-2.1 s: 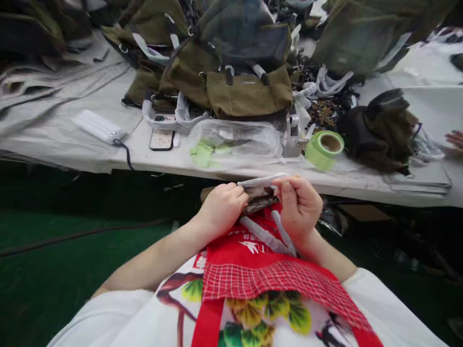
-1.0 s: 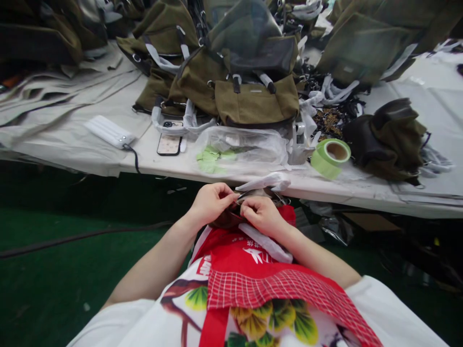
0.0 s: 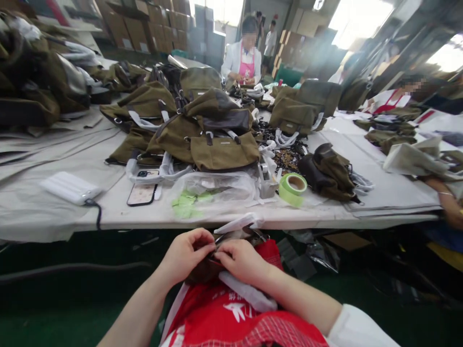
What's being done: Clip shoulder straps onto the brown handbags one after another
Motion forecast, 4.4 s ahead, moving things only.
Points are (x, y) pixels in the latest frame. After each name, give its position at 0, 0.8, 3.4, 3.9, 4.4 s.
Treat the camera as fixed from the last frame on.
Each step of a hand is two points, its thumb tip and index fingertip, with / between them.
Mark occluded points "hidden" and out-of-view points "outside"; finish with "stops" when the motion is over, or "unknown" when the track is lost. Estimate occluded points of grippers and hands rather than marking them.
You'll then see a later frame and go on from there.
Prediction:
olive-brown handbag: (210, 265) (218, 253) hidden (259, 256) (236, 269)
coiled dark shoulder strap: hidden hidden (282, 160) (287, 142) (243, 225)
left hand: (215, 246)/(215, 246) (219, 224)/(210, 221) (279, 164)/(282, 157) (288, 140)/(284, 147) (254, 224)/(247, 226)
right hand: (218, 254)/(218, 264) (222, 247)/(217, 250) unknown

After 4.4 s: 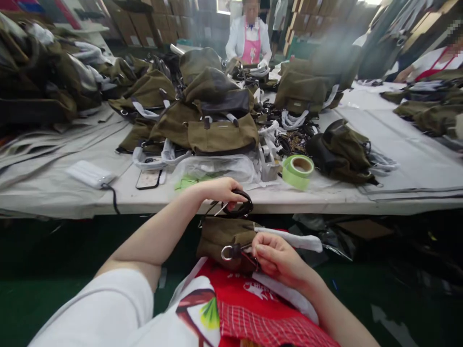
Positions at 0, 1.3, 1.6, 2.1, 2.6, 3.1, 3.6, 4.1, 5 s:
olive-brown handbag: (226, 241) (226, 230) (227, 231) (231, 224) (233, 223) (240, 232) (241, 234) (245, 234) (234, 226)
coiled dark shoulder strap: (237, 203) (247, 189) (249, 188) (250, 188) (253, 189) (254, 190) (253, 191) (253, 191) (261, 177)
left hand: (248, 202)/(242, 205) (228, 211)/(231, 211) (229, 212)/(236, 208) (231, 204)/(235, 205) (248, 204)/(247, 197) (249, 216)/(252, 220) (250, 214)/(249, 222) (251, 215)/(248, 224) (233, 219)/(233, 209)
right hand: (257, 246)/(258, 254) (239, 219)/(240, 227) (237, 217)/(238, 225) (244, 215)/(244, 211) (251, 217)/(252, 216) (254, 217)/(252, 218) (253, 222)/(246, 221) (250, 223)/(245, 226) (272, 184)/(262, 180)

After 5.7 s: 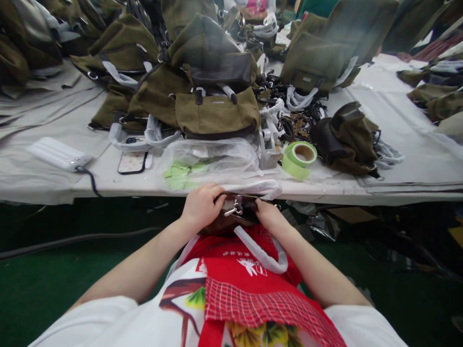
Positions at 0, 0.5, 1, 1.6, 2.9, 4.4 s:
olive-brown handbag: (231, 214) (216, 228) (212, 223) (204, 211) (227, 207) (219, 206)
coiled dark shoulder strap: (245, 204) (234, 210) (223, 217) hidden hidden hidden
braided cord charm with ring: hidden hidden hidden hidden (298, 128) (276, 216)
left hand: (223, 194)/(224, 195) (201, 209)/(202, 208) (197, 207)/(197, 206) (183, 188)/(186, 190) (206, 172)/(204, 181) (260, 226)/(264, 217)
right hand: (254, 207)/(253, 208) (239, 226)/(238, 225) (226, 221)/(229, 217) (239, 214)/(239, 214) (292, 130)/(295, 130) (289, 208)/(284, 207)

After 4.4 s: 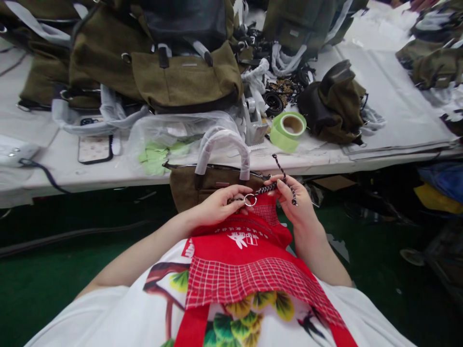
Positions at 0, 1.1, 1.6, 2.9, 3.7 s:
olive-brown handbag: (203, 188) (203, 188) (203, 188) (212, 191) (199, 181)
braided cord charm with ring: (265, 191) (258, 193) (252, 198) (243, 185) (240, 178)
left hand: (249, 202)/(253, 193) (253, 194)/(260, 186) (253, 192)/(251, 196) (246, 159)/(238, 164) (234, 170)/(230, 178)
right hand: (276, 182)/(272, 181) (262, 196)/(259, 207) (261, 192)/(255, 202) (245, 185)/(250, 192) (245, 176)/(245, 181)

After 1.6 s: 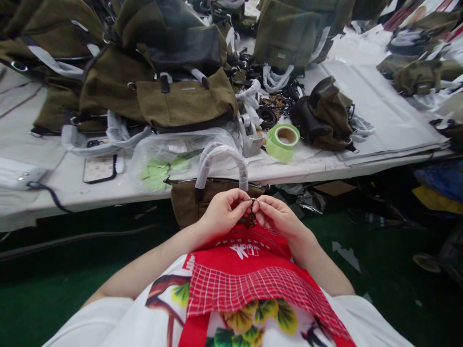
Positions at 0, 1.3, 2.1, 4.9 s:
olive-brown handbag: (195, 200) (210, 205) (199, 198) (340, 79)
olive-brown handbag: (323, 118) (323, 118) (323, 118) (301, 115)
braided cord charm with ring: (251, 210) (243, 197) (239, 190) hidden
left hand: (252, 204)/(250, 208) (245, 171)/(237, 176) (233, 182)/(230, 191) (222, 166)/(218, 156)
right hand: (260, 204)/(255, 213) (244, 196)/(249, 204) (244, 188)/(244, 193) (364, 83)/(352, 88)

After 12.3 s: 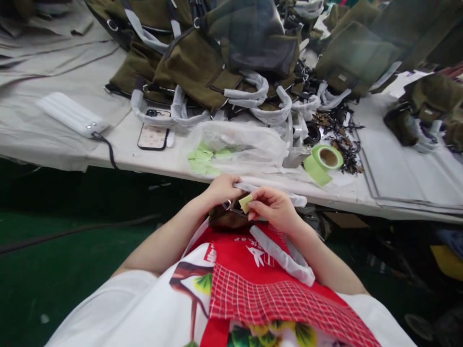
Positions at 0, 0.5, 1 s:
small green tape piece: (246, 202) (249, 193) (251, 196)
left hand: (243, 193)/(242, 192) (252, 183)/(244, 190) (253, 191)/(244, 198)
right hand: (248, 204)/(250, 203) (253, 197)/(253, 196) (248, 206)/(249, 191)

